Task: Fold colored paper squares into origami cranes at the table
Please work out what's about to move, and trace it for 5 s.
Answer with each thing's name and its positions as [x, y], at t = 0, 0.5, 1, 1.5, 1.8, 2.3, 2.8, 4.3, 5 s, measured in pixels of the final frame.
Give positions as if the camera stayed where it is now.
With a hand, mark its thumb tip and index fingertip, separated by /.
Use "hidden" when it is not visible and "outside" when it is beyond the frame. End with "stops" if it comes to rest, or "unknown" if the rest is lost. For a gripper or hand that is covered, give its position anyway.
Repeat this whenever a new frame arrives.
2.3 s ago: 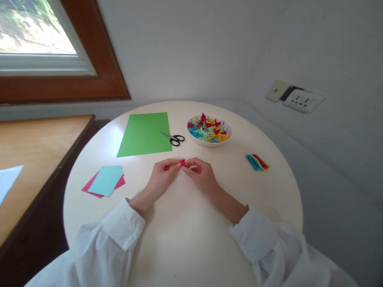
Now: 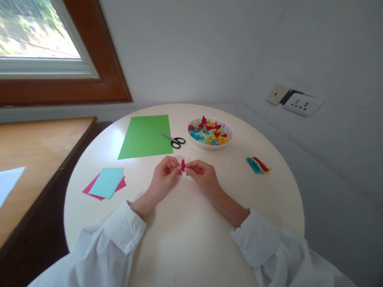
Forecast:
right hand: [184, 169]/[185, 168] [184, 169]/[187, 168] [183, 169]/[188, 169] [184, 169]/[189, 167] [184, 169]/[189, 167] [184, 171]/[184, 161] [184, 170]/[184, 164] [187, 172]/[180, 161] [187, 172]/[185, 168]

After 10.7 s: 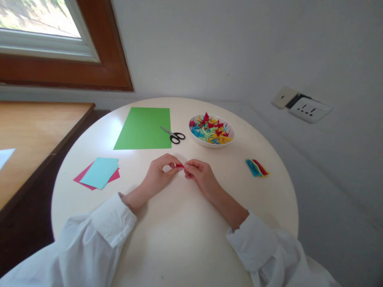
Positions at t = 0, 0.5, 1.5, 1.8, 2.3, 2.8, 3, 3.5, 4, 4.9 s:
red origami crane: [180, 166] [180, 165] [180, 165] [179, 163] [177, 161] [176, 158] [176, 158] [177, 162] [181, 163] [182, 164]
left hand: [182, 167]/[181, 167] [181, 166]/[181, 168] [183, 167]/[182, 168] [183, 166]/[182, 167] [183, 164]/[180, 167] [181, 161]/[179, 161] [181, 161]/[181, 158] [181, 166]/[178, 163] [179, 168]/[182, 162] [181, 164]/[183, 163]

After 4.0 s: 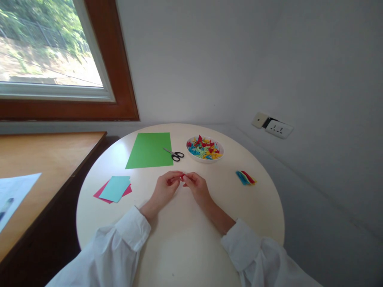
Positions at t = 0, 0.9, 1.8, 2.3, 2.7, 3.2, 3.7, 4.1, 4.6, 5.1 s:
left hand: [181, 180]/[183, 175] [182, 176]/[184, 176] [176, 172]/[178, 176] [175, 172]/[177, 176] [176, 172]/[177, 176] [178, 171]/[179, 174] [178, 172]/[179, 173] [178, 174]/[177, 171] [180, 174]/[179, 173] [181, 176]/[179, 176]
right hand: [183, 177]/[183, 179] [184, 180]/[184, 179] [184, 181]/[183, 184] [185, 181]/[184, 185] [187, 179]/[186, 184] [190, 174]/[189, 180] stops

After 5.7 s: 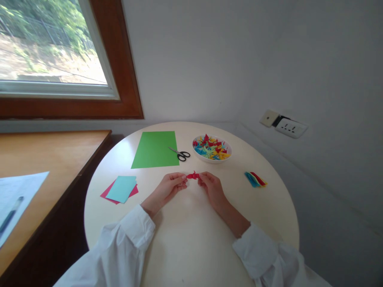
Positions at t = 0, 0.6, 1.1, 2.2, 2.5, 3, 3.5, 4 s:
red origami crane: [193, 176] [194, 176] [193, 175] [232, 171] stops
small light blue paper square: [121, 188] [121, 188] [121, 188] [121, 188] [121, 188] [121, 188] [121, 188] [131, 188]
left hand: [189, 178]/[187, 179] [189, 179]/[187, 179] [186, 177]/[185, 178] [184, 177]/[183, 177] [184, 177]/[182, 177] [178, 176]/[177, 178] [133, 185]/[129, 171] [131, 190]/[127, 178]
right hand: [199, 175]/[198, 180] [200, 174]/[200, 179] [202, 173]/[200, 177] [240, 168]/[237, 170] [242, 167]/[238, 168] [249, 163]/[246, 159] [240, 163]/[236, 160] [238, 163]/[234, 160]

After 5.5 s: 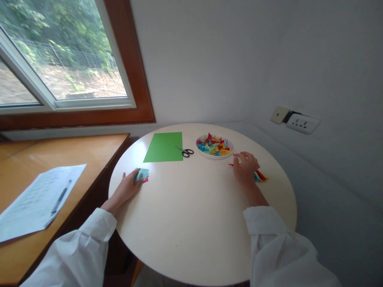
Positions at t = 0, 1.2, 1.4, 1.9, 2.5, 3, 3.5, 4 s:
small light blue paper square: [142, 175] [192, 174] [198, 168] [197, 170] stops
left hand: [142, 178]/[142, 170] [193, 178]/[194, 167] [194, 173]/[196, 163] [194, 186]/[197, 185] [193, 185]/[199, 180] [193, 189]/[198, 183] [193, 191]/[198, 182] [193, 193]/[196, 183]
right hand: [236, 158]/[234, 156] [194, 177]/[189, 173] [198, 173]/[194, 173] [202, 181]/[200, 184] [204, 175]/[202, 172] [204, 175]/[201, 176] stops

